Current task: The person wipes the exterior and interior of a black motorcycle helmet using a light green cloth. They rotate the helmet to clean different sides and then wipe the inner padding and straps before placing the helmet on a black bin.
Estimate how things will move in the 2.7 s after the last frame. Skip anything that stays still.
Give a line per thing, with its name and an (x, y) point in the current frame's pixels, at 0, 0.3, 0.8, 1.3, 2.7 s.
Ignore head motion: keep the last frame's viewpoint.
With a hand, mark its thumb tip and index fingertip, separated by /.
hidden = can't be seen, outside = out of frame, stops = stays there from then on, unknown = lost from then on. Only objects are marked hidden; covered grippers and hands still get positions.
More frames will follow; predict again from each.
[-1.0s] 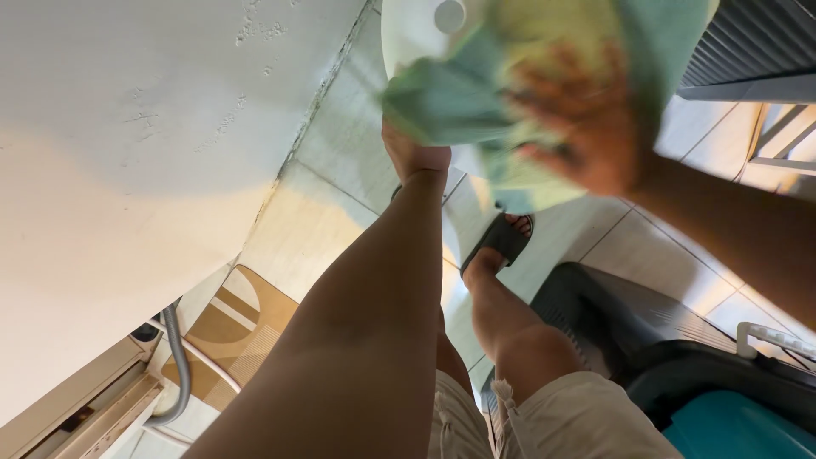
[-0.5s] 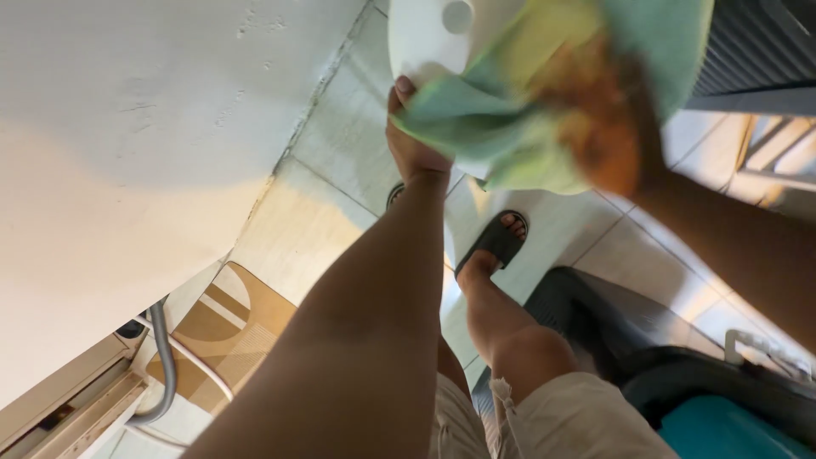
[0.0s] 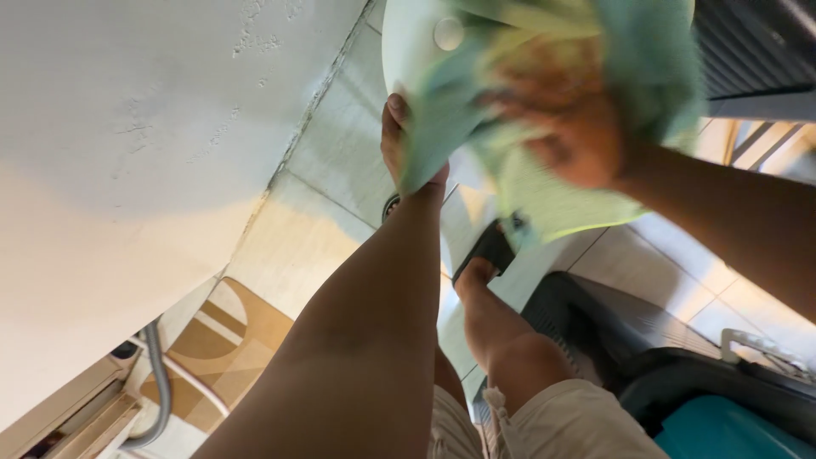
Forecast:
white round stool with holes: (513, 64) (524, 58) (526, 52) (601, 126) (676, 228)
light green cloth: (555, 115) (614, 95) (566, 162) (673, 182) (727, 225)
left hand: (401, 101)/(414, 100) (401, 90)/(424, 96) (420, 95)/(404, 87) (540, 197)/(523, 207) (400, 285)/(408, 276)
right hand: (525, 141)/(488, 105) (660, 84)/(690, 61) (625, 175)/(615, 163) (728, 190)/(728, 183) (685, 235)/(773, 188)

